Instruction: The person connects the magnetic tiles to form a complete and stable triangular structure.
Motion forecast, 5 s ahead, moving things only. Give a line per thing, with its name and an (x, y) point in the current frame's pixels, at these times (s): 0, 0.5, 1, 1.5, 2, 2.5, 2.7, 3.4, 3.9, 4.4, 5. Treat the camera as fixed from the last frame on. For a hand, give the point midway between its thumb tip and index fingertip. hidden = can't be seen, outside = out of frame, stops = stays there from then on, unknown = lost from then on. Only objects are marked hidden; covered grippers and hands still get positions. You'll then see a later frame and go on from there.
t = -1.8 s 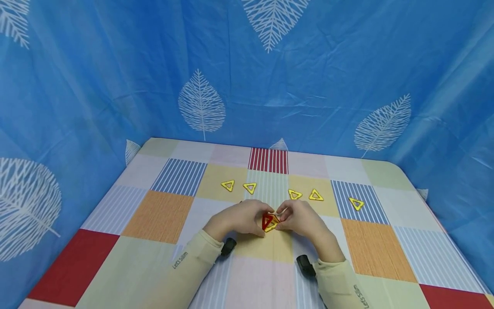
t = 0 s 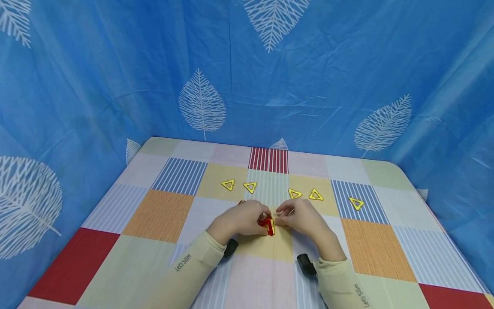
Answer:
yellow triangular magnetic tile: (356, 203) (356, 203) (356, 203) (356, 203) (356, 203) (355, 202) (355, 202) (345, 193) (315, 200) (291, 215) (276, 228)
right hand: (278, 218) (310, 202) (349, 199) (362, 207) (363, 209) (364, 209) (365, 208) (355, 191) (322, 198) (296, 214) (280, 227)

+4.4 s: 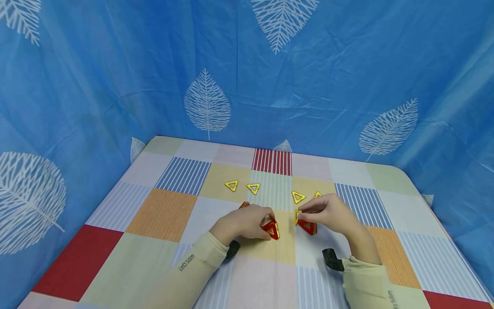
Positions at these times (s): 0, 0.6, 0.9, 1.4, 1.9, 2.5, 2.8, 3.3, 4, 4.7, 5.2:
red and yellow magnetic tile assembly: (272, 228) (271, 228) (272, 228) (273, 229) (272, 228) (275, 226) (279, 225) (292, 223) (297, 224) (300, 223) (302, 223)
yellow triangular magnetic tile: (296, 217) (280, 229) (279, 229) (278, 229) hidden hidden hidden hidden hidden hidden hidden
yellow triangular magnetic tile: (232, 185) (232, 185) (232, 185) (232, 185) (232, 185) (232, 185) (231, 185) (232, 186) (231, 186) (264, 193) (276, 221)
left hand: (274, 231) (274, 231) (274, 231) (272, 230) (270, 229) (242, 191) (234, 188) (236, 184) (235, 188) (268, 194) (281, 225)
right hand: (301, 216) (283, 229) (281, 229) (280, 229) (277, 231) (277, 230) (280, 228) (294, 224) (299, 224) (302, 224) (304, 219)

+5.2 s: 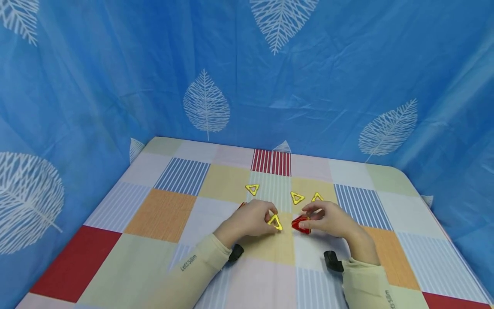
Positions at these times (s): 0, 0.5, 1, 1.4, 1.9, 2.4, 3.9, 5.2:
yellow triangular magnetic tile: (317, 197) (317, 197) (317, 197) (317, 197) (318, 198) (316, 199) (293, 213) (278, 226)
right hand: (303, 220) (315, 209) (325, 200) (325, 201) (325, 204) (325, 205) (298, 210) (281, 228)

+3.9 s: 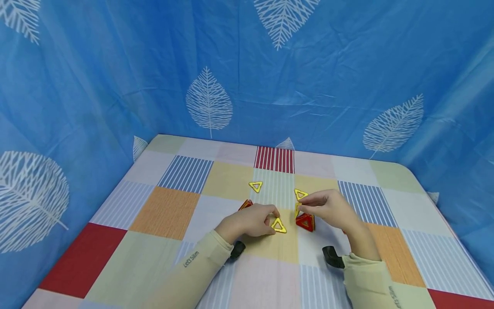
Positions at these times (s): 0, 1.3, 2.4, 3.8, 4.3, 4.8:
red magnetic tile pyramid: (246, 204) (246, 204) (239, 199) (230, 182) stops
yellow triangular magnetic tile: (297, 211) (282, 224) (283, 223) stops
yellow triangular magnetic tile: (256, 186) (256, 186) (256, 186) (256, 186) (258, 188) (264, 200)
left hand: (279, 227) (278, 226) (270, 219) (256, 184) (258, 188) (264, 197)
right hand: (302, 208) (285, 225) stops

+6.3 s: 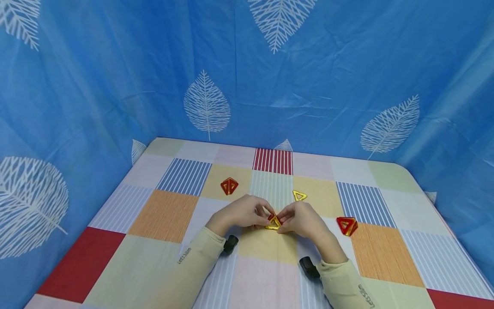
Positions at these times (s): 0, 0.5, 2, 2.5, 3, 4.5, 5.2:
yellow triangular magnetic tile: (299, 196) (299, 196) (299, 196) (299, 197) (299, 197) (276, 218) (270, 217)
right hand: (279, 226) (279, 227) (304, 212) (307, 200) (304, 200) (281, 218) (272, 217)

